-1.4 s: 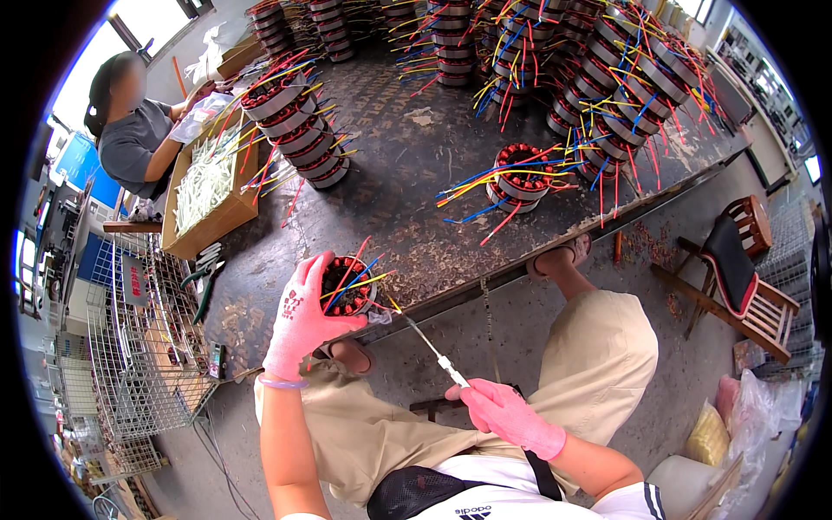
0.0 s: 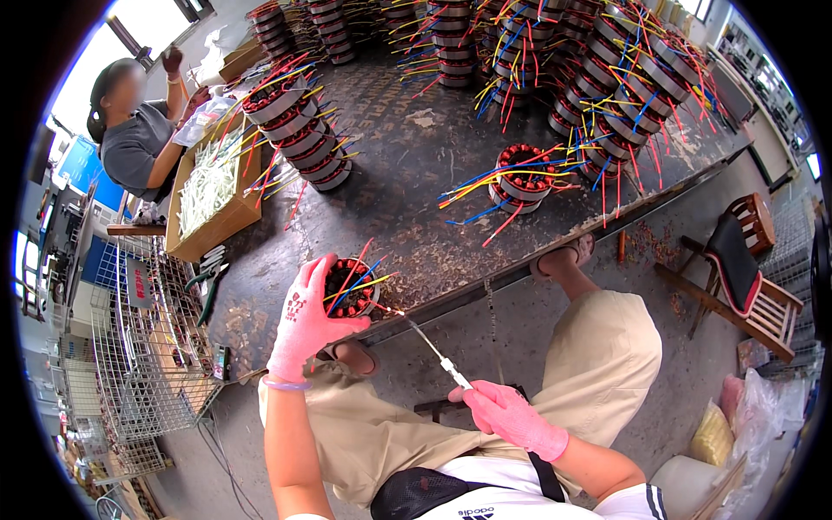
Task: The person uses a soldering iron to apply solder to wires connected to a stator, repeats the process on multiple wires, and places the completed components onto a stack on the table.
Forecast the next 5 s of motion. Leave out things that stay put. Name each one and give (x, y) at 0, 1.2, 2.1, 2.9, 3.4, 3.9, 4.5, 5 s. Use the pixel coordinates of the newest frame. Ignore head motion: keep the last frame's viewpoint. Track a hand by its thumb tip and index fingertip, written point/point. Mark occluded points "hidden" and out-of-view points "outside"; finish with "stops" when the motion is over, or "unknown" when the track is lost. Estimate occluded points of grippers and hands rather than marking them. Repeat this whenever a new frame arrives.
copper-wound stator with colored wires: (348, 289) (332, 279) (335, 288) (354, 296) stops
white-handled soldering torch: (451, 369) (486, 345) (485, 352) (458, 375) stops
left hand: (358, 323)/(331, 256) (318, 304)/(332, 252) (326, 320)/(334, 263) (367, 329)/(344, 259) stops
right hand: (468, 395)/(452, 401) (502, 369)/(483, 376) (498, 377)/(479, 381) (477, 401)/(460, 404) stops

